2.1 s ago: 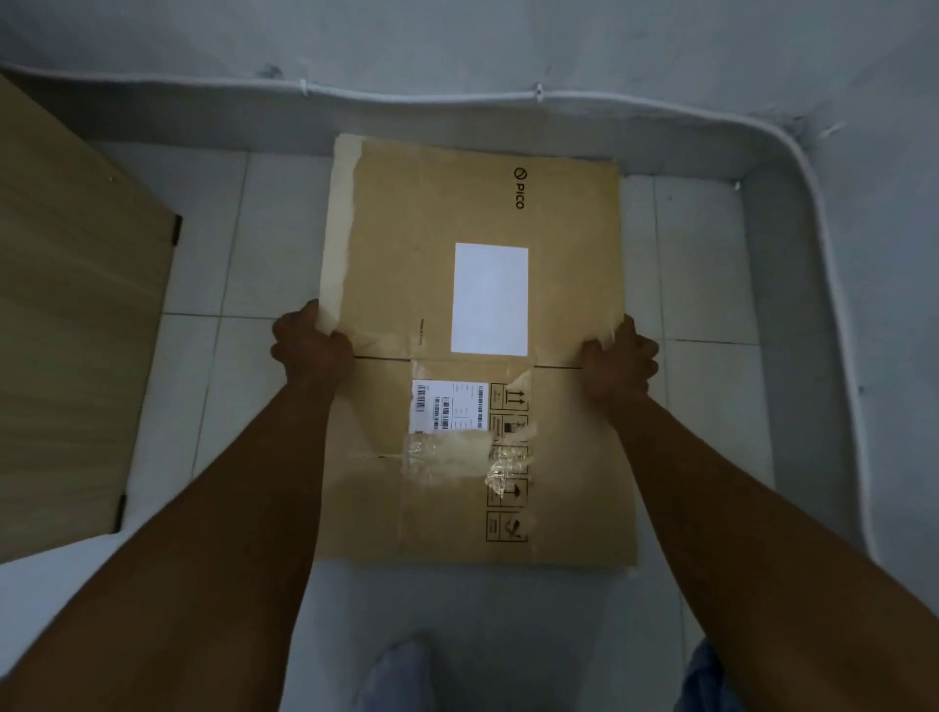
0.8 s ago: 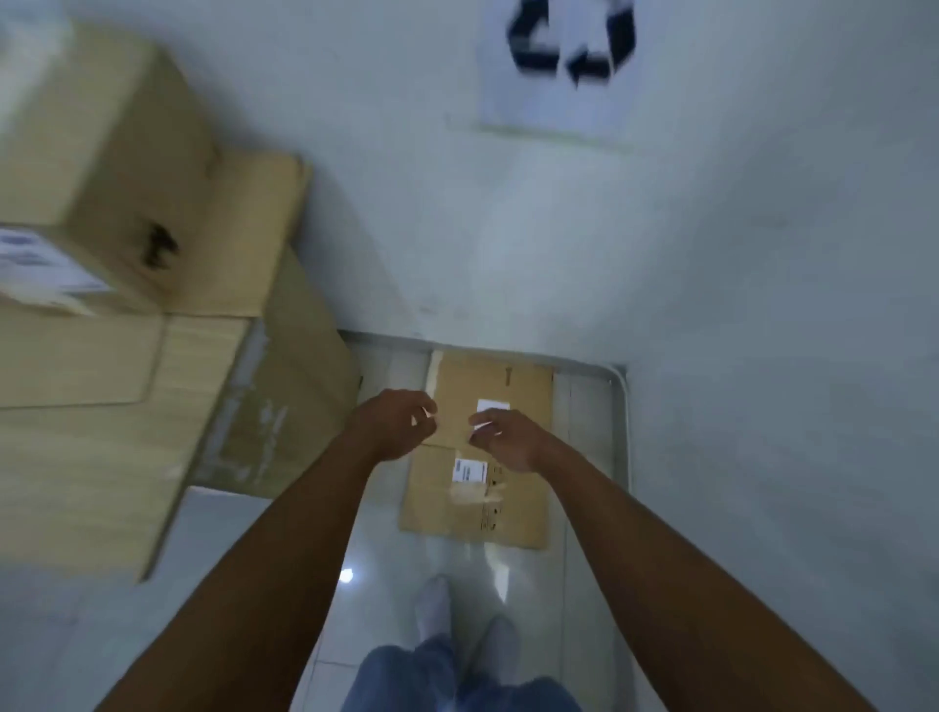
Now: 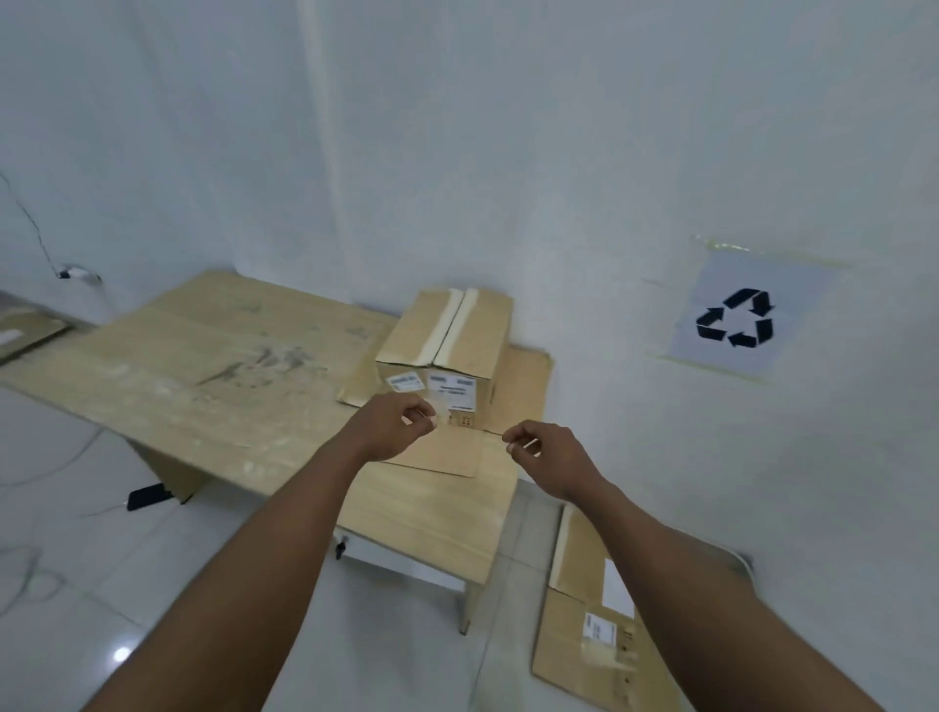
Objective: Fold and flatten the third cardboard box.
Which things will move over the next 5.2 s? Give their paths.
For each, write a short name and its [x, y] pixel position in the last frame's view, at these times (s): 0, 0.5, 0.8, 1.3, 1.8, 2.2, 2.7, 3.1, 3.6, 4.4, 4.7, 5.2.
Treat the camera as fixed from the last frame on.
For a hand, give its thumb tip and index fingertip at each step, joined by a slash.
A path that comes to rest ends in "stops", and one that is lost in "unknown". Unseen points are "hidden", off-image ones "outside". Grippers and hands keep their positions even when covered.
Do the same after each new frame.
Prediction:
cardboard box with red-bordered battery mark: [446, 367] [446, 367] [453, 370] [459, 378] [457, 370] [452, 371] [447, 373] [440, 384] [436, 390] [432, 399] [429, 383] [424, 378]
left hand: [434, 421]/[433, 418] [399, 363]/[399, 363] [417, 354]/[407, 335] [456, 337]/[428, 305] [405, 297]/[414, 290] [375, 320]/[382, 282] [437, 309]/[432, 320] [400, 393]/[418, 393] [378, 403]/[404, 409] [390, 282]/[369, 280] [408, 299]/[400, 284] [393, 281]/[395, 289]
right hand: [512, 447]/[507, 446] [462, 357]/[465, 350] [450, 343]/[482, 332] [452, 340]/[490, 334] [432, 350]/[487, 331] [462, 314]/[474, 324] [515, 363]/[512, 364] [489, 351]/[494, 338] [465, 333]/[485, 293] [506, 327]/[533, 352] [508, 312]/[504, 313] [457, 304]/[449, 271]

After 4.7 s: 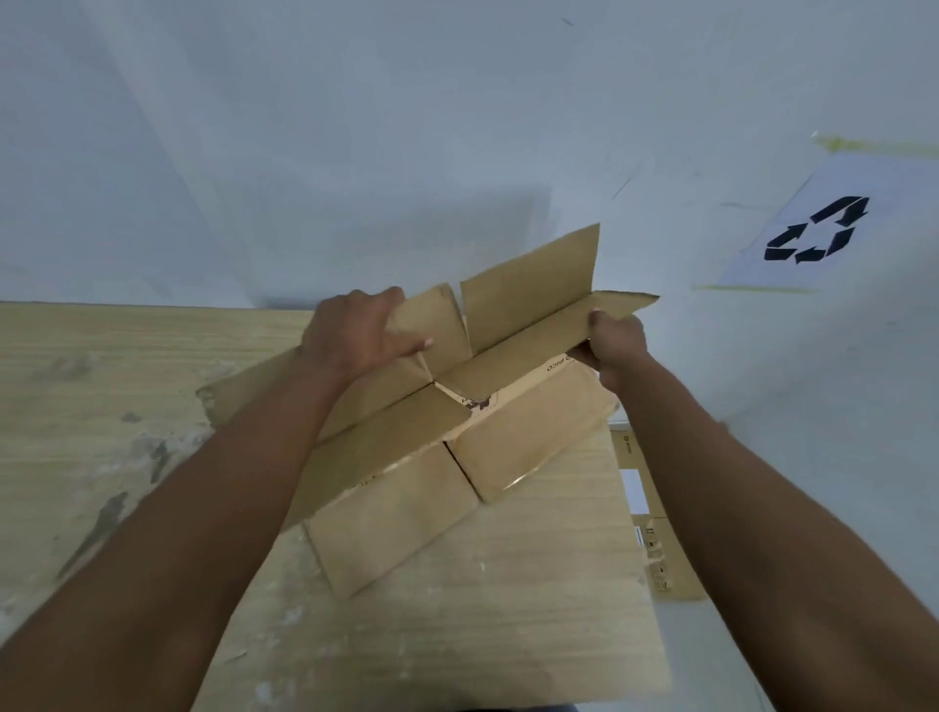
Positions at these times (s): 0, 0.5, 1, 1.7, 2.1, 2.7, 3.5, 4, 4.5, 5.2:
cardboard box with red-bordered battery mark: [448, 411] [441, 412] [433, 421] [452, 398] [476, 353] [436, 425] [407, 462] [399, 462] [400, 464] [406, 457]
left hand: [430, 338]/[393, 306] [418, 333]/[405, 329] [430, 343]/[447, 288] [515, 271]/[509, 241] [531, 189]/[529, 166] [368, 285]/[369, 271] [373, 463]/[340, 399] [393, 492]/[372, 436] [394, 493]/[372, 436] [411, 369]/[393, 336]
right hand: [596, 318]/[584, 317] [513, 323]/[481, 268] [498, 297]/[499, 301] [539, 359]/[604, 364] [607, 374]/[557, 380] [586, 421]/[545, 420] [435, 474]/[477, 414] [393, 506]/[420, 445] [393, 504]/[419, 446] [421, 371]/[447, 340]

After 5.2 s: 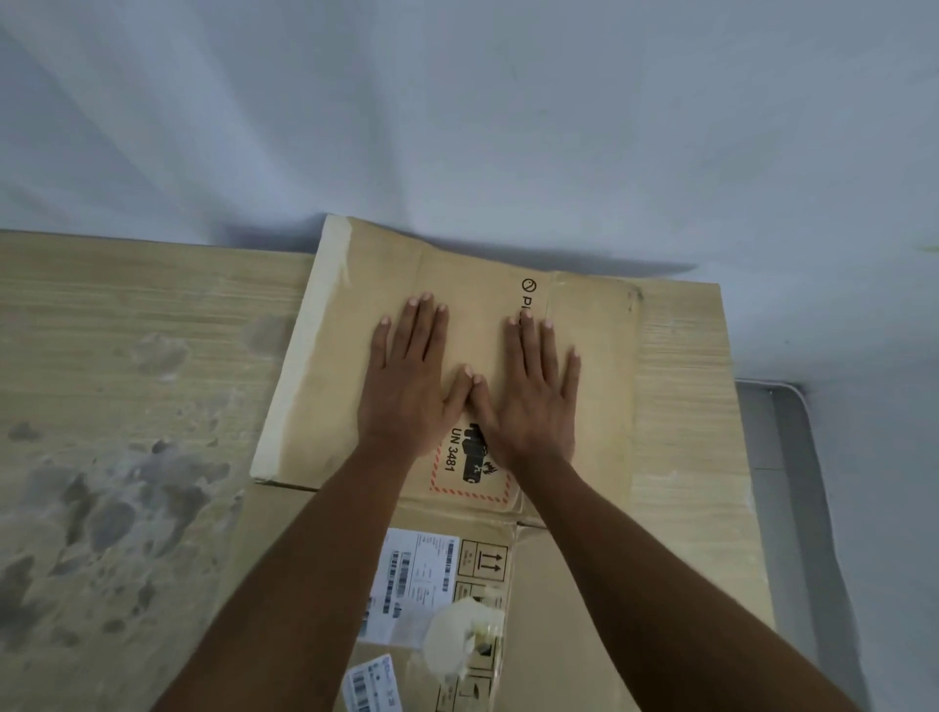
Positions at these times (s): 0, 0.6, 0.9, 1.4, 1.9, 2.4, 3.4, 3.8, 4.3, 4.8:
cardboard box with red-bordered battery mark: [452, 502] [449, 510] [445, 511] [457, 552] [662, 613] outside [774, 519] [699, 493] [673, 481] [667, 480]
left hand: [463, 366]/[433, 308] [440, 365]/[418, 319] [320, 429]/[268, 430] [324, 475]/[294, 456] [549, 507]/[504, 472] outside [725, 492]/[704, 488] [654, 476]/[643, 478] [627, 471]/[609, 464] [629, 464]/[603, 462]
right hand: [479, 374]/[520, 322] [511, 380]/[534, 327] [598, 531]/[642, 497] [632, 512]/[636, 495] [895, 605]/[883, 580] outside [847, 513]/[846, 487] [752, 482]/[754, 464] [726, 477]/[734, 462] [720, 473]/[730, 461]

